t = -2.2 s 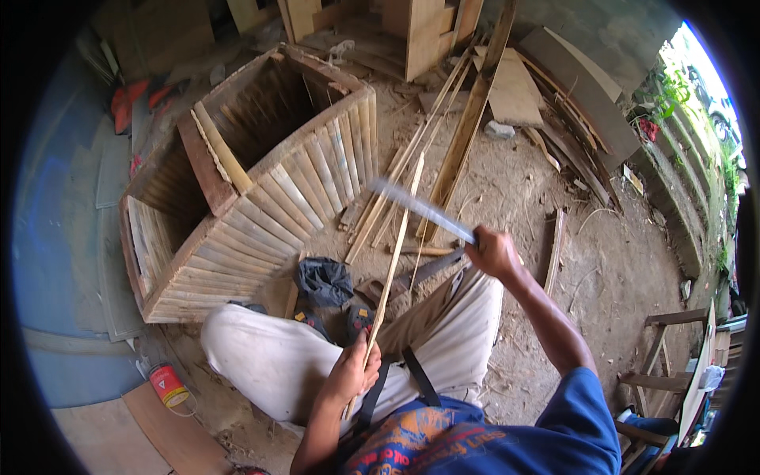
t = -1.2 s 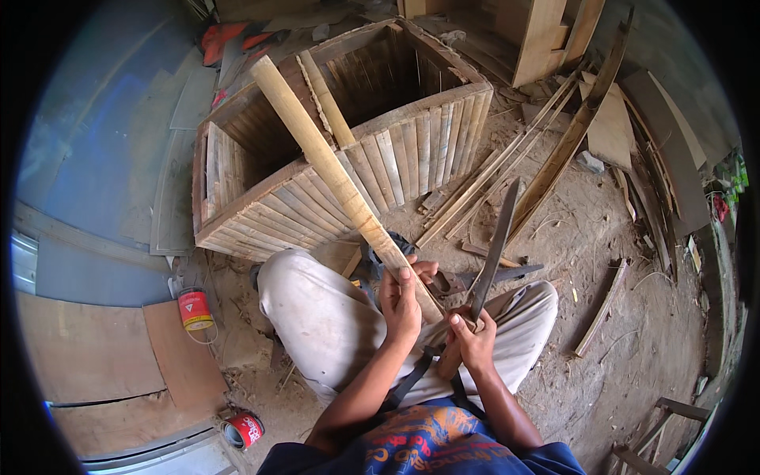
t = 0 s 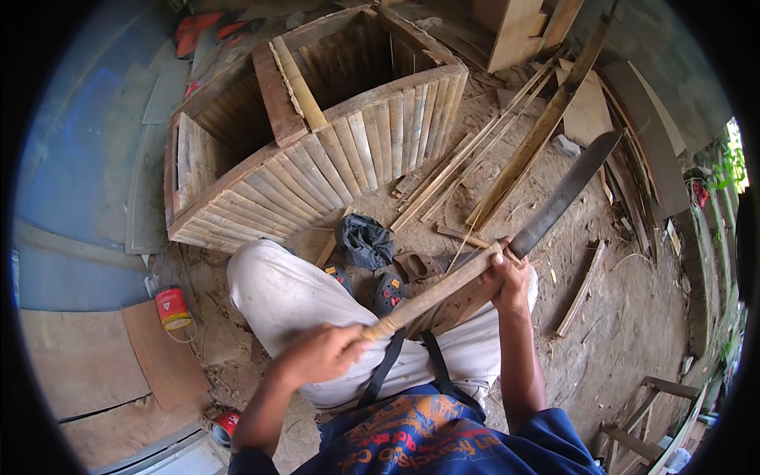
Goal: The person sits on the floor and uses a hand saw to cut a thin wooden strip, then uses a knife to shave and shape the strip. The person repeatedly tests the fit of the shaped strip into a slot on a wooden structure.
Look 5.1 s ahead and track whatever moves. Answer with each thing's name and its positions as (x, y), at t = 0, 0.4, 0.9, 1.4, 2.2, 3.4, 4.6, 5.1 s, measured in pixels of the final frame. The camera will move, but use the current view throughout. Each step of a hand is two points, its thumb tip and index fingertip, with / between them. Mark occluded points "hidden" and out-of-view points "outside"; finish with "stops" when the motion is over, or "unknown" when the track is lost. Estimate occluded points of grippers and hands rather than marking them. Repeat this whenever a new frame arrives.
short bamboo strip: (422, 304) (410, 293) (393, 298) (409, 294) (396, 299) (397, 302) (396, 300) (404, 302)
machete with wooden handle: (540, 222) (440, 248) (505, 198) (397, 283) (407, 273) (463, 216) (421, 267) (477, 226)
left hand: (370, 348)/(358, 345) (401, 300)/(413, 315) (382, 319)/(388, 329) (414, 304)/(408, 295) (407, 298)/(402, 293) (400, 322)/(390, 326) (404, 313)/(393, 321) (403, 304)/(405, 320)
right hand: (500, 256)/(498, 250) (448, 277)/(457, 266) (505, 222)/(507, 227) (440, 296)/(446, 279) (437, 286)/(443, 275) (474, 250)/(481, 249) (458, 270)/(461, 260) (491, 260)/(499, 258)

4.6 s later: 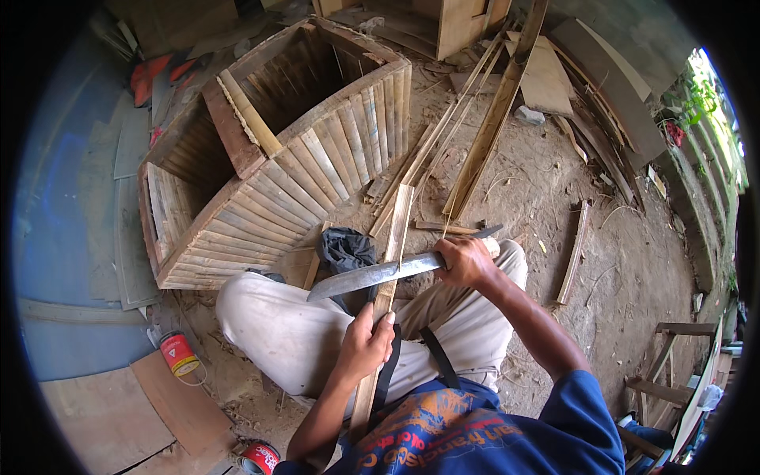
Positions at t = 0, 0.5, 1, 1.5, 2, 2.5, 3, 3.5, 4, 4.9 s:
short bamboo strip: (382, 305) (390, 305) (400, 330) (386, 321) (372, 313) (377, 302) (343, 269) (322, 243) (282, 252) (326, 244)
machete with wooden handle: (404, 267) (451, 215) (489, 185) (460, 201) (435, 230) (400, 263) (457, 210) (436, 221) (412, 249) (392, 231)
left hand: (393, 316)/(385, 326) (390, 307)/(396, 322) (396, 345)/(399, 363) (375, 328)/(383, 353) (374, 311)/(380, 336) (385, 317)/(385, 326) (329, 269)/(358, 272) (317, 243)/(329, 231) (265, 245)/(279, 226) (346, 289)/(355, 283)
right hand: (441, 262)/(441, 251) (472, 245)/(479, 242) (496, 208)/(501, 211) (478, 234)/(478, 234) (451, 250)/(457, 246) (438, 271)/(444, 263) (462, 238)/(472, 241) (432, 247)/(439, 242) (403, 285)/(401, 274) (407, 279)/(417, 263)

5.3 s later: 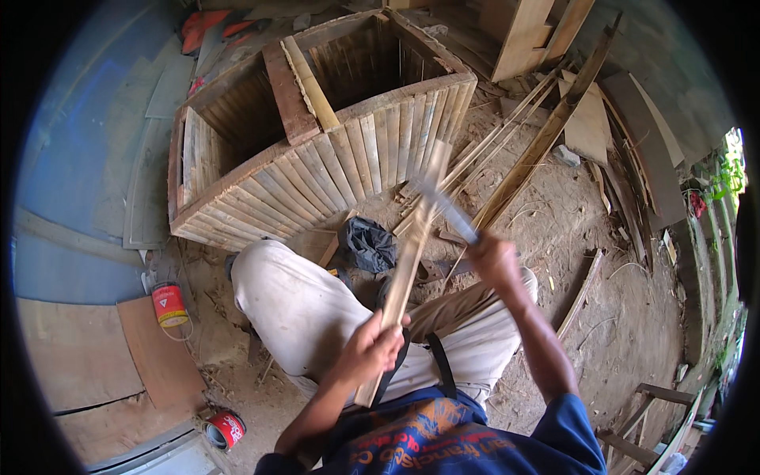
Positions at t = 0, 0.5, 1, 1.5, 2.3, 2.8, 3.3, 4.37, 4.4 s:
short bamboo strip: (406, 267) (422, 252) (415, 257) (408, 260) (410, 226) (390, 240) (366, 242) (321, 78) (321, 77)
machete with wooden handle: (457, 220) (406, 283) (400, 275) (503, 213) (472, 237) (449, 252) stops
left hand: (402, 329)/(409, 320) (418, 310)/(420, 307) (408, 315)/(411, 316) (401, 322)/(405, 321) (374, 292)/(379, 316) (360, 257)/(364, 294) (296, 198)/(342, 228) (339, 132)/(315, 101) (341, 134)/(317, 101)
right hand: (471, 243)/(476, 241) (446, 301)/(453, 290) (445, 300)/(450, 285) (505, 247)/(506, 251) (463, 251)/(469, 255) (454, 226)/(483, 192) (472, 257)/(478, 246) (339, 92)/(342, 90) (338, 92)/(341, 90)

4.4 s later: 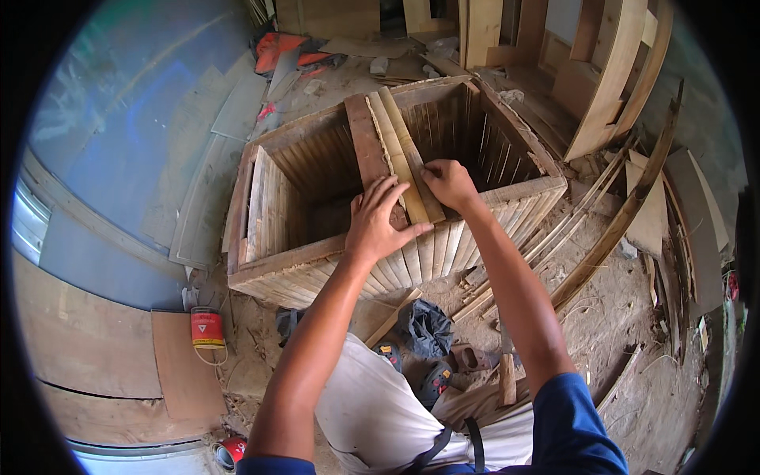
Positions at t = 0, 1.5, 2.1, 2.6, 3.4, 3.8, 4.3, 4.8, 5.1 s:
short bamboo strip: (410, 151) (410, 144) (426, 207) stops
left hand: (426, 225)/(405, 183) (435, 228)/(415, 195) (431, 226)/(414, 193) (423, 233)/(416, 208) (408, 342)/(406, 327) (411, 341)/(407, 327) (406, 346)/(405, 329) stops
right hand: (425, 170)/(427, 166) (425, 171)/(428, 176) (475, 163)/(471, 157) (498, 341)/(505, 334) (431, 342)/(433, 333) (427, 339)/(423, 325) (422, 335)/(426, 324) (413, 340)/(415, 326) (416, 341)/(419, 328)

